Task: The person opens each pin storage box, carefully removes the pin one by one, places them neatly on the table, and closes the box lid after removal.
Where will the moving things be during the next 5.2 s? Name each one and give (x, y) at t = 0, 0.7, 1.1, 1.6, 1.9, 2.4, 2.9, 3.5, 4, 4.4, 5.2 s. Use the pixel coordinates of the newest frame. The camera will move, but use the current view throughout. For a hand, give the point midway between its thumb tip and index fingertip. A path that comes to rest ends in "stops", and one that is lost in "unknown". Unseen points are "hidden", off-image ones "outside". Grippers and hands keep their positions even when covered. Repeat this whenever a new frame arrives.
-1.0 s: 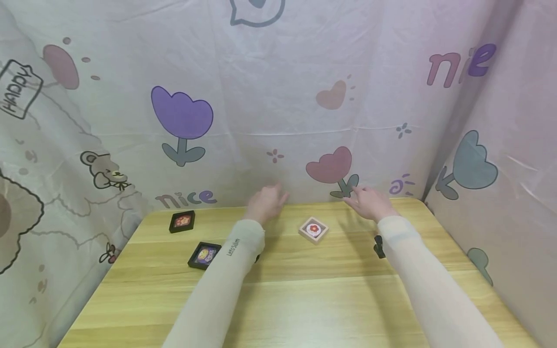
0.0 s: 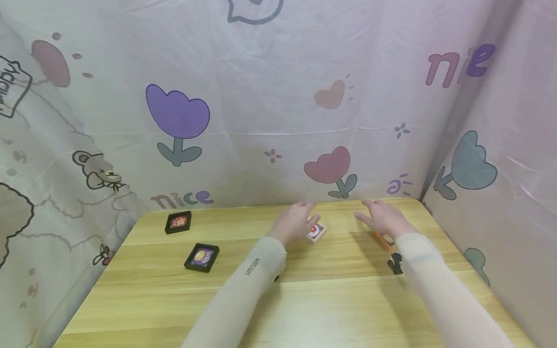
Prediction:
orange pin storage box: (386, 238) (386, 238) (386, 238) (386, 238) (390, 237) (388, 236) (387, 237) (380, 239) (369, 239) (357, 240) (344, 242)
round purple and yellow pin: hidden hidden (388, 234) (388, 234) (390, 236) (389, 237) (387, 237) (379, 239) (368, 239) (356, 239) (343, 242)
left hand: (313, 211) (330, 232) (337, 242) (339, 248) (340, 250) (338, 253) (337, 255) (334, 254) (331, 249) (328, 248) (320, 249)
right hand: (355, 207) (368, 219) (377, 225) (385, 232) (388, 235) (387, 237) (385, 240) (379, 241) (366, 242) (355, 242) (340, 244)

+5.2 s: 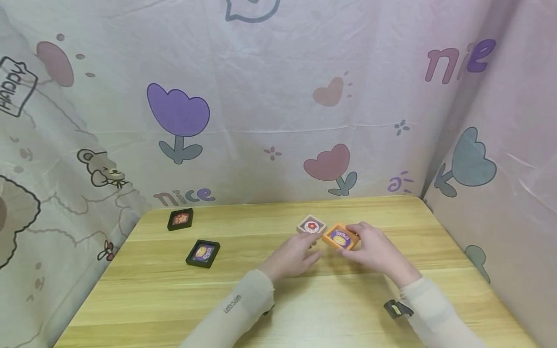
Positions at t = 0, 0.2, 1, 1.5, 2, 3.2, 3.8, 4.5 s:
orange pin storage box: (341, 239) (338, 241) (325, 249) (320, 255) (313, 264) (302, 284) stops
round purple and yellow pin: (341, 239) (338, 241) (325, 249) (320, 255) (313, 264) (302, 284) stops
left hand: (319, 246) (316, 247) (311, 252) (308, 257) (300, 266) (291, 289) stops
right hand: (339, 241) (336, 243) (324, 252) (319, 257) (311, 266) (299, 287) (293, 289) (295, 293)

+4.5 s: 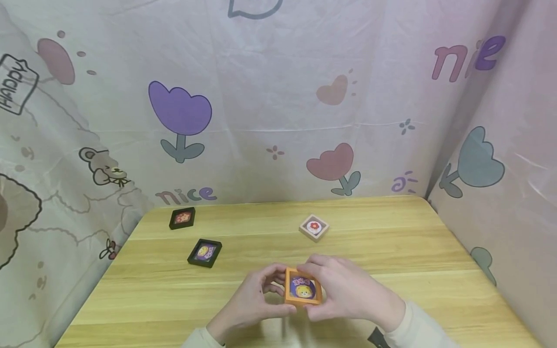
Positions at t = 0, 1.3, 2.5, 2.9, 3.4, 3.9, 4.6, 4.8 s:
left hand: (291, 294) (292, 297) (293, 299) (292, 297) (284, 287) stops
right hand: (297, 295) (302, 305) (305, 306) (304, 304) (296, 284) (300, 284) stops

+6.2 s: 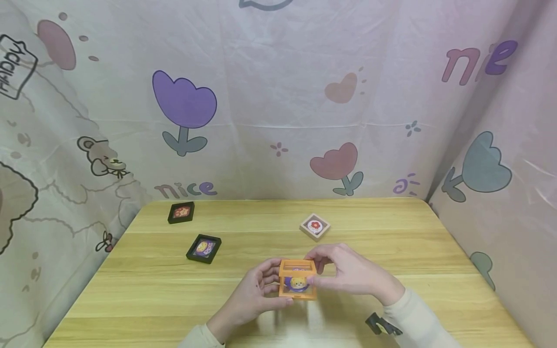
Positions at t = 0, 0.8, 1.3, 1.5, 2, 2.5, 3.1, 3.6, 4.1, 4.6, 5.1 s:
orange pin storage box: (298, 279) (299, 278) (298, 276) (298, 274) (298, 272) (297, 271) (298, 271) (296, 271) (294, 272) (292, 271) (290, 269)
left hand: (285, 283) (286, 283) (285, 283) (284, 282) (283, 282) (283, 282) (282, 275) (280, 267) (279, 269) (278, 268) (276, 266)
right hand: (300, 276) (301, 265) (301, 263) (303, 263) (302, 256) (302, 258) (302, 258) (301, 260) (298, 262) (300, 259) (302, 267)

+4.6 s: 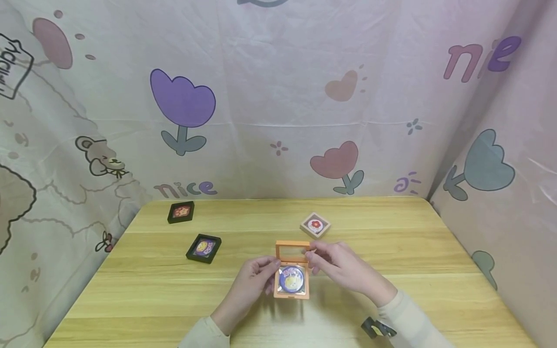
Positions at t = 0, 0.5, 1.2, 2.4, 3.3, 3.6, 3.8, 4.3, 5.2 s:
round purple and yellow pin: (292, 279) (291, 276) (291, 276) (292, 280) (297, 280) (303, 277) (310, 273) (328, 266) (356, 261)
right hand: (300, 259) (302, 267) (290, 278) (279, 285) (285, 283) (291, 280) (298, 277) (316, 268) (346, 263)

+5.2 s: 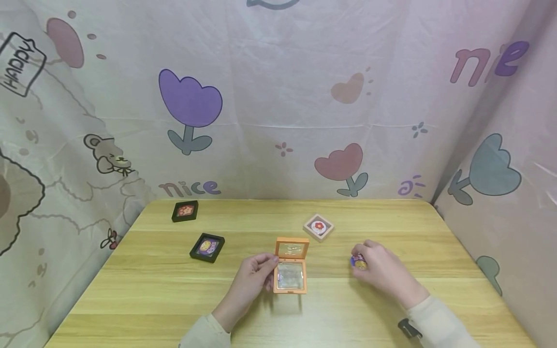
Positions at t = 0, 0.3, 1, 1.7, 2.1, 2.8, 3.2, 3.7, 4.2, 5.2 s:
right hand: (349, 265) (357, 268) (360, 268) (360, 270) (360, 270) (358, 267) (354, 261) (338, 257) (320, 251) (307, 253)

